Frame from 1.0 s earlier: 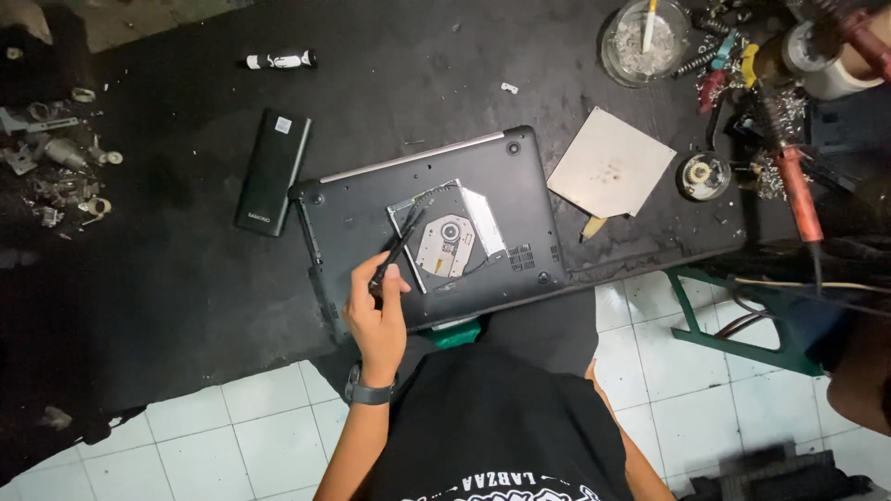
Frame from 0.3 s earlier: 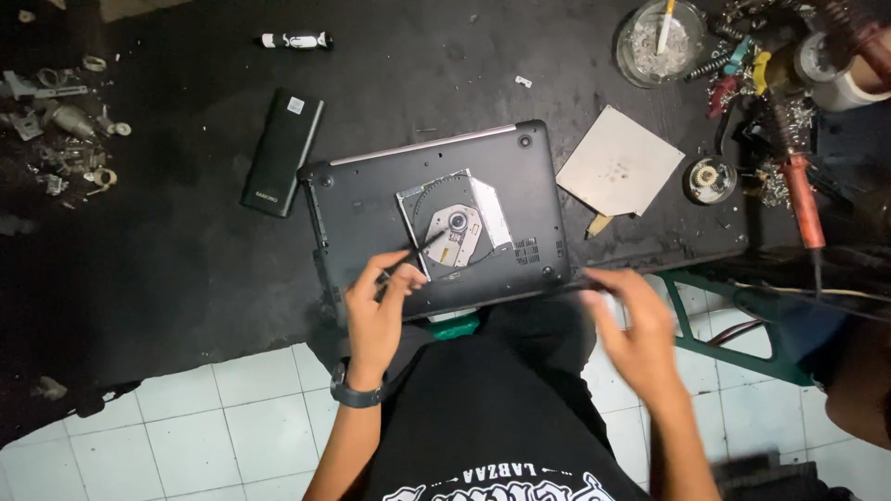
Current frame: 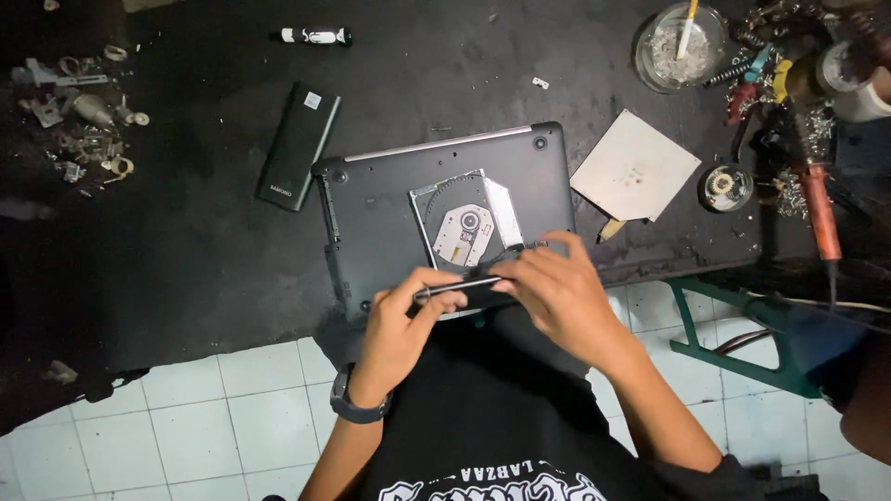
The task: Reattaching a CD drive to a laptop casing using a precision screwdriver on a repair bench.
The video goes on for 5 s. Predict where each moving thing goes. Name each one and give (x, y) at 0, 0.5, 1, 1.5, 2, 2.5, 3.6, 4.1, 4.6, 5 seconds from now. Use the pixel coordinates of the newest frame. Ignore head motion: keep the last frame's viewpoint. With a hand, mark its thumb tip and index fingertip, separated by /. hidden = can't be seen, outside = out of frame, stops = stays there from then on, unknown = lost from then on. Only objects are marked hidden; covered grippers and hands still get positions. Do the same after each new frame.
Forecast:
black precision screwdriver: (457, 287) (465, 266) (462, 266) (461, 267) (459, 263) (456, 261) (443, 279) (473, 311) (376, 251) (383, 248)
small silver screwdriver bit: hidden hidden hidden hidden hidden hidden hidden (541, 265) (523, 119) (514, 106)
left hand: (453, 290)/(456, 275) (425, 263)/(440, 253) (423, 261)/(437, 250) (422, 263)/(438, 252) (419, 262)/(433, 250) (414, 260)/(428, 248) (406, 267)/(414, 264) (460, 311)/(481, 317) (382, 252)/(394, 254) (386, 245)/(397, 252)
right hand: (496, 283)/(490, 269) (494, 281)/(489, 254) (495, 283)/(492, 262) (495, 279)/(488, 266) (492, 277)/(496, 258) (497, 269)/(498, 267) (498, 292)/(487, 285) (561, 252)/(556, 270) (532, 117)/(530, 121) (547, 88)/(542, 79)

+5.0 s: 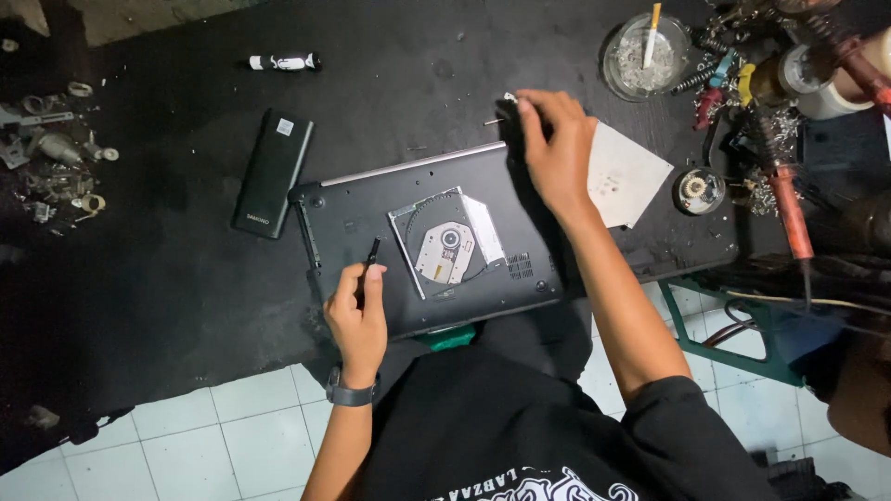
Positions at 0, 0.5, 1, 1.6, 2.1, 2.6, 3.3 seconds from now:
black precision screwdriver: (366, 271) (368, 270) (371, 267) (440, 311) (446, 323) (445, 330) (457, 312)
small dark screwdriver bit: (418, 147) hidden hidden hidden (483, 301) (478, 310) (497, 283)
left hand: (369, 268)/(381, 274) (370, 264)/(383, 269) (377, 268)/(382, 275) (440, 319)/(449, 299) (452, 329)/(466, 309) (448, 329)/(473, 330) (450, 328)/(455, 332)
right hand: (520, 105)/(515, 96) (434, 142)/(434, 134) (428, 151)/(426, 131) (486, 288)/(485, 287) (494, 296)/(494, 296) (483, 304)/(480, 306) (495, 299)/(497, 275)

